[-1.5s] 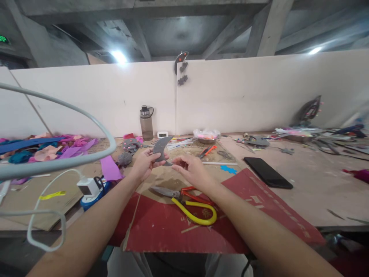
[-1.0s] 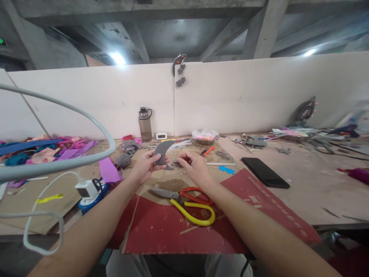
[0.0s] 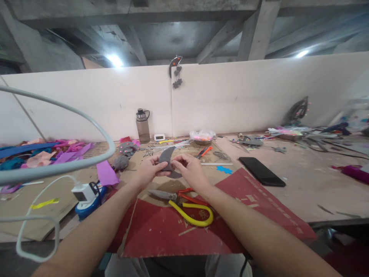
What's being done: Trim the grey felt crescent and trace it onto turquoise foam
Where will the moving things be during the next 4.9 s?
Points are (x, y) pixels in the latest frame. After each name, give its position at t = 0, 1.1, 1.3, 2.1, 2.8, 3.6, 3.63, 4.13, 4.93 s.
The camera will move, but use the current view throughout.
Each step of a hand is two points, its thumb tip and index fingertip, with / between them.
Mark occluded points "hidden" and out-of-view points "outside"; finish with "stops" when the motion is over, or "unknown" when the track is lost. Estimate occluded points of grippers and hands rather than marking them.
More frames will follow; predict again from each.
grey felt crescent: (166, 159) (159, 157) (152, 155) (156, 158) (143, 150) (146, 155) (146, 155) (150, 159) (150, 158)
scissors with yellow and red handles: (180, 203) (180, 203) (180, 203) (180, 203) (178, 202) (182, 162) (181, 162) (179, 165) (182, 163)
left hand: (169, 163)/(169, 160) (162, 158)/(160, 160) (154, 153)/(152, 155) (158, 155)/(157, 156) (143, 149)/(141, 150) (147, 151)/(144, 153) (148, 151)/(145, 153) (152, 154)/(150, 155) (153, 155)/(152, 156)
right hand: (174, 161)/(173, 164) (172, 165)/(174, 168) (174, 164)/(176, 169) (167, 170)/(167, 172) (186, 208)/(179, 198) (187, 175)/(177, 154) (187, 174)/(178, 155) (181, 169)/(176, 157) (184, 169)/(177, 158)

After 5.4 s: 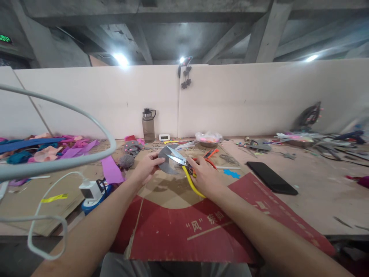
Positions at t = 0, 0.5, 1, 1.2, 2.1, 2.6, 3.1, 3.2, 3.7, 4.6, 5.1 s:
left hand: (167, 159)/(168, 156) (167, 160)/(169, 156) (167, 160)/(169, 155) (165, 159)/(167, 154) (166, 158)/(164, 154) (165, 157)/(165, 153) (162, 156)/(162, 152) (162, 156)/(163, 152) (162, 157)/(162, 149) (163, 156)/(162, 152) (167, 157)/(168, 154)

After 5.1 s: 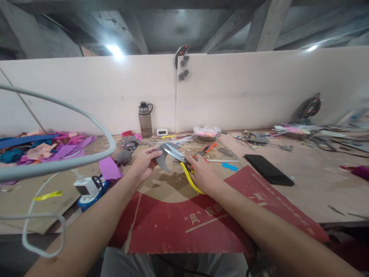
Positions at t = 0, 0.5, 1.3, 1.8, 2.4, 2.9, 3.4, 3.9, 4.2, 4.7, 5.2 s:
grey felt crescent: (163, 156) (165, 155) (165, 155) (164, 151) (165, 149) (177, 152) (157, 145) (139, 139) (152, 149) (168, 156) (168, 163)
scissors with yellow and red handles: (187, 164) (187, 164) (186, 164) (190, 159) (187, 157) (196, 153) (195, 154) (181, 180) (183, 183) stops
left hand: (164, 152)/(165, 148) (163, 151)/(162, 142) (163, 152)/(158, 143) (162, 152)/(159, 147) (162, 151)/(158, 145) (170, 155)/(174, 148) (156, 145)/(154, 149) (141, 139)/(138, 137) (145, 145)/(152, 143) (166, 156)/(167, 155) (176, 158)/(174, 157)
right hand: (189, 169)/(185, 157) (188, 168)/(184, 157) (189, 167)/(184, 157) (191, 166)/(185, 156) (182, 165)/(182, 153) (185, 156)/(185, 149) (186, 158)/(188, 158) (184, 185)/(178, 175) (186, 160)/(181, 161) (188, 145)/(186, 150) (181, 156)/(182, 159)

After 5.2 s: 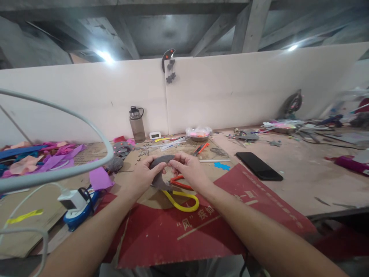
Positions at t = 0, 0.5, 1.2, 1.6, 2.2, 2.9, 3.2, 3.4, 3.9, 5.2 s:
grey felt crescent: (158, 169) (158, 171) (157, 181) (162, 178) (162, 186) (163, 184) (164, 178) (162, 174) (162, 182) (159, 188)
left hand: (165, 163)/(164, 162) (167, 166)/(165, 166) (167, 164)/(170, 163) (172, 170)/(176, 173) (172, 176)/(177, 179) (176, 175)/(177, 178) (177, 174)/(176, 175) (175, 171)/(171, 165) (171, 168)/(172, 165) (171, 168)/(170, 168)
right hand: (170, 161)/(172, 163) (173, 156)/(176, 163) (172, 158)/(173, 158) (169, 167)/(168, 158) (176, 156)/(169, 158) (177, 155)/(171, 159) (173, 161)/(173, 164) (180, 154)/(177, 162) (178, 158)/(180, 170) (179, 157)/(181, 169)

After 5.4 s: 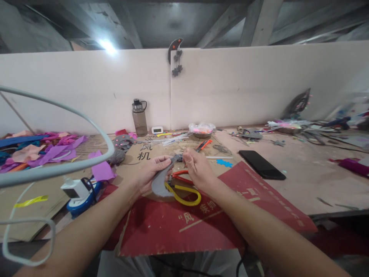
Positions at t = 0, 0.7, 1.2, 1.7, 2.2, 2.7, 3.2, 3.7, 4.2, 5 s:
grey felt crescent: (160, 181) (166, 157) (164, 157) (163, 156) (164, 155) (156, 150) (142, 144) (144, 146) (146, 146) (167, 142)
left hand: (174, 161)/(173, 163) (155, 144)/(173, 153) (166, 153)/(169, 154) (165, 151)/(168, 154) (175, 165)/(179, 161) (159, 152)/(160, 150) (144, 146)/(141, 145) (146, 146)/(143, 145) (144, 146)/(144, 144) (123, 136)/(119, 142)
right hand: (184, 152)/(187, 164) (187, 149)/(193, 162) (186, 148)/(190, 161) (192, 142)/(188, 155) (175, 158)/(174, 158) (176, 162)/(179, 171) (174, 186)/(171, 179) (179, 162)/(177, 169) (171, 165)/(169, 158) (177, 150)/(177, 153)

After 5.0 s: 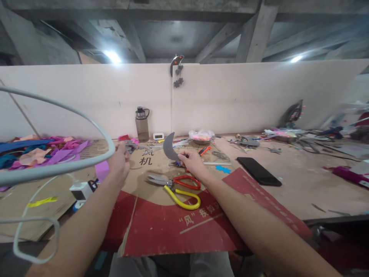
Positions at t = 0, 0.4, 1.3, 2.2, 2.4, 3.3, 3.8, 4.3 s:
grey felt crescent: (169, 148) (166, 149) (161, 157) (161, 170) (157, 169) (137, 158) (143, 162) (143, 164)
scissors with yellow and red handles: (175, 187) (175, 187) (175, 187) (175, 187) (175, 187) (176, 184) (180, 169) (181, 168)
left hand: (129, 141)/(125, 147) (161, 153)/(162, 156) (163, 159)/(163, 157) (169, 163)/(165, 154) (164, 160)/(160, 153) (141, 150)/(138, 146) (149, 153)/(146, 150) (151, 156)/(149, 151)
right hand: (179, 156)/(178, 159) (174, 158)/(175, 161) (172, 161)/(173, 160) (178, 154)/(179, 157) (183, 150)/(184, 155) (181, 191)/(174, 177) (181, 173)/(176, 162) (182, 171)/(179, 160)

